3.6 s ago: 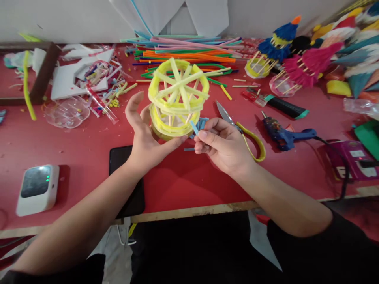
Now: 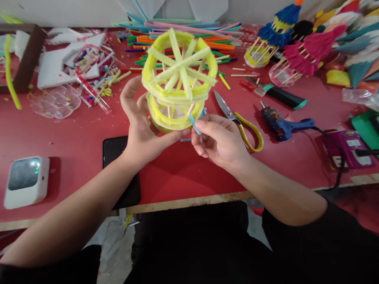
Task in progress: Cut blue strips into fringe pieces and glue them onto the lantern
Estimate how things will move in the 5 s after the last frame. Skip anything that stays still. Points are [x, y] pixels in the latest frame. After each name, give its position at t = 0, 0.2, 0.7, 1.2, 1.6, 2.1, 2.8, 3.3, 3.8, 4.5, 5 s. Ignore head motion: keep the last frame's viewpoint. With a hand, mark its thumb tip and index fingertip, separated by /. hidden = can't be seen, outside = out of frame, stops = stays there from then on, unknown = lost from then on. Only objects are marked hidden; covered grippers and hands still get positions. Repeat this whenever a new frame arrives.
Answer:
yellow pipe-cleaner lantern frame: hidden [178, 80] [175, 76] [171, 72] [170, 74] [165, 78] [164, 78] [168, 78] [177, 82] [182, 87] [180, 88]
short blue fringe strip: [194, 125] [193, 121] [190, 117] [173, 110] [172, 116] [169, 128] [170, 129] [187, 120] [190, 125] [190, 128] [192, 133]
right hand: [194, 119]/[198, 135] [191, 121]/[198, 137] [212, 102]/[204, 126] [201, 113]/[206, 114] [198, 114]/[208, 112] [194, 120]/[205, 115] [194, 121]/[204, 116] [203, 112]/[212, 114] [185, 134]/[193, 145] [188, 135]/[195, 146] [190, 132]/[192, 140]

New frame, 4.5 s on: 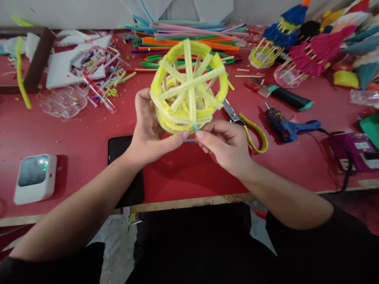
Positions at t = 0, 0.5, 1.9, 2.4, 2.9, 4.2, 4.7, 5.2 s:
yellow pipe-cleaner lantern frame: [187, 88] [185, 88] [160, 76] [162, 80] [168, 76] [163, 86] [167, 88] [169, 89]
blue hot glue gun: [286, 126] [286, 126] [286, 126] [287, 127] hidden [233, 128] stops
short blue fringe strip: [195, 129] [196, 133] [167, 111] [175, 125] [186, 116] hidden hidden hidden
left hand: [185, 150]/[166, 101] [186, 146]/[165, 101] [171, 125]/[149, 88] [183, 143]/[151, 90] [183, 137]/[149, 85] [175, 119]/[147, 93] [175, 121]/[148, 96] [176, 123]/[149, 98]
right hand: [193, 135]/[199, 146] [195, 132]/[197, 140] [291, 112]/[282, 100] [293, 135]/[282, 122] [371, 52]/outside [221, 138]/[220, 131] [223, 137]/[224, 135] [223, 137]/[227, 137]

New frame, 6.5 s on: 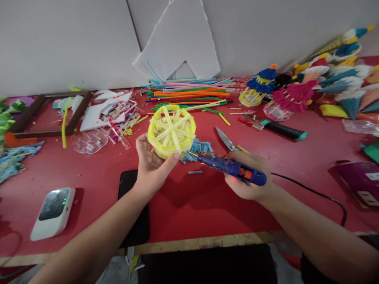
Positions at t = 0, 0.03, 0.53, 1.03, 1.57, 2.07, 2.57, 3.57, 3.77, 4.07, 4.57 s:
yellow pipe-cleaner lantern frame: [172, 132] [172, 132] [173, 133] [177, 134] [180, 134] [179, 134] [179, 133] [181, 139] [180, 137] [157, 127] [157, 127]
blue hot glue gun: [230, 167] [230, 167] [233, 164] [238, 162] [233, 167] [233, 166] [236, 165] [238, 147] [238, 145] [239, 142] [239, 149]
short blue fringe strip: hidden hidden hidden hidden hidden hidden hidden [189, 161] [186, 156] [166, 139] [170, 142]
left hand: [180, 156]/[155, 138] [180, 156]/[155, 138] [181, 159]/[156, 140] [182, 161]/[160, 140] [185, 166]/[159, 140] [185, 164]/[158, 139] [183, 163]/[159, 138] [179, 151]/[172, 141] [176, 146]/[170, 139] [157, 134]/[150, 137] [160, 136]/[149, 136]

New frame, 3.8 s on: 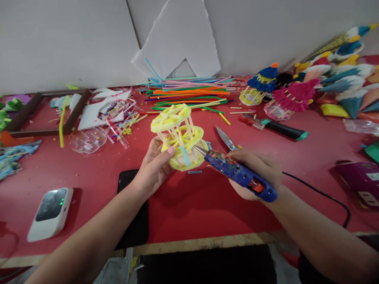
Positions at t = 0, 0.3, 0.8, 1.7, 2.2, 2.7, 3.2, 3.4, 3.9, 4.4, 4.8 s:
yellow pipe-cleaner lantern frame: [179, 137] [156, 127] [156, 127] [179, 136] [191, 137] [192, 137] [195, 139] [196, 139] [198, 138] [196, 132] [182, 121]
short blue fringe strip: [185, 156] [165, 139] [169, 142] [200, 165] [205, 168] [205, 169] [206, 172] [206, 171] [205, 171] [192, 164] [187, 154]
short blue fringe strip: [195, 172] [195, 172] [201, 166] [213, 155] [211, 161] [210, 166] [209, 171] [208, 171] [208, 171] [196, 165] [191, 154]
left hand: [176, 147]/[169, 139] [155, 134]/[149, 138] [158, 136]/[147, 136] [192, 167]/[167, 127] [196, 169]/[173, 134] [198, 169]/[175, 134] [201, 171]/[179, 136] [200, 169]/[182, 136] [201, 171]/[184, 136] [188, 154]/[172, 137] [180, 145]/[168, 138]

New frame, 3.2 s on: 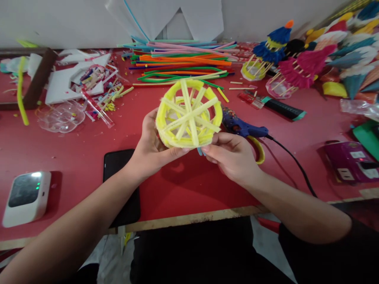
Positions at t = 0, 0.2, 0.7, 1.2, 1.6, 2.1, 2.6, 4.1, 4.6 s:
yellow pipe-cleaner lantern frame: [188, 114] [189, 113] [191, 113] [189, 105] [173, 90] [167, 88] [179, 97] [196, 105] [195, 104]
short blue fringe strip: [200, 151] [199, 151] [199, 151] [184, 143] [179, 132] [177, 130] [185, 136] [194, 146] [194, 145]
short blue fringe strip: [202, 151] [202, 151] [201, 151] [188, 144] [183, 132] [180, 131] [189, 136] [198, 146] [198, 146]
left hand: [194, 151]/[170, 111] [193, 148]/[173, 111] [193, 151]/[175, 111] [180, 131]/[161, 113] [170, 121]/[156, 114] [166, 118]/[156, 108] [179, 127]/[158, 113] [191, 140]/[166, 116] [191, 138]/[166, 116]
right hand: [195, 151]/[205, 154] [195, 151]/[205, 156] [197, 151]/[207, 157] [204, 137]/[202, 144] [192, 147]/[181, 143] [197, 144]/[187, 147] [193, 150]/[198, 146] [196, 144]/[205, 154] [198, 144]/[197, 151]

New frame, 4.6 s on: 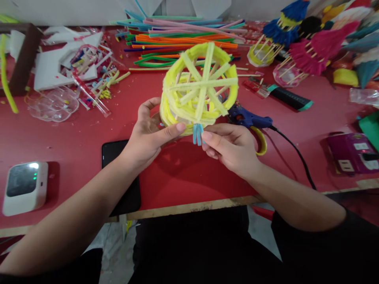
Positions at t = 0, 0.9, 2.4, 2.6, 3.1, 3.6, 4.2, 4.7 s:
yellow pipe-cleaner lantern frame: [197, 88] [200, 89] [198, 87] [184, 77] [162, 61] [157, 59] [162, 62] [165, 63]
blue hot glue gun: [247, 118] [247, 118] [247, 118] [247, 118] [242, 115] [244, 132] [243, 129] [241, 132]
short blue fringe strip: [194, 135] [196, 137] [194, 135] [186, 128] [172, 121] [172, 118] [174, 119] [175, 120]
short blue fringe strip: [198, 136] [199, 137] [198, 136] [190, 128] [176, 121] [176, 118] [179, 119] [179, 120]
short blue fringe strip: [201, 132] [202, 131] [201, 130] [194, 127] [180, 120] [180, 116] [182, 118] [183, 119]
left hand: [191, 126]/[165, 103] [193, 128]/[167, 103] [189, 125]/[164, 102] [177, 114]/[156, 99] [160, 99]/[155, 97] [159, 97]/[151, 105] [164, 100]/[148, 110] [165, 101]/[149, 111]
right hand: [199, 133]/[198, 141] [192, 137]/[204, 153] [197, 137]/[203, 147] [225, 123]/[218, 131] [251, 124]/[242, 110] [227, 138]/[227, 133] [231, 133]/[233, 139] [229, 133]/[233, 142]

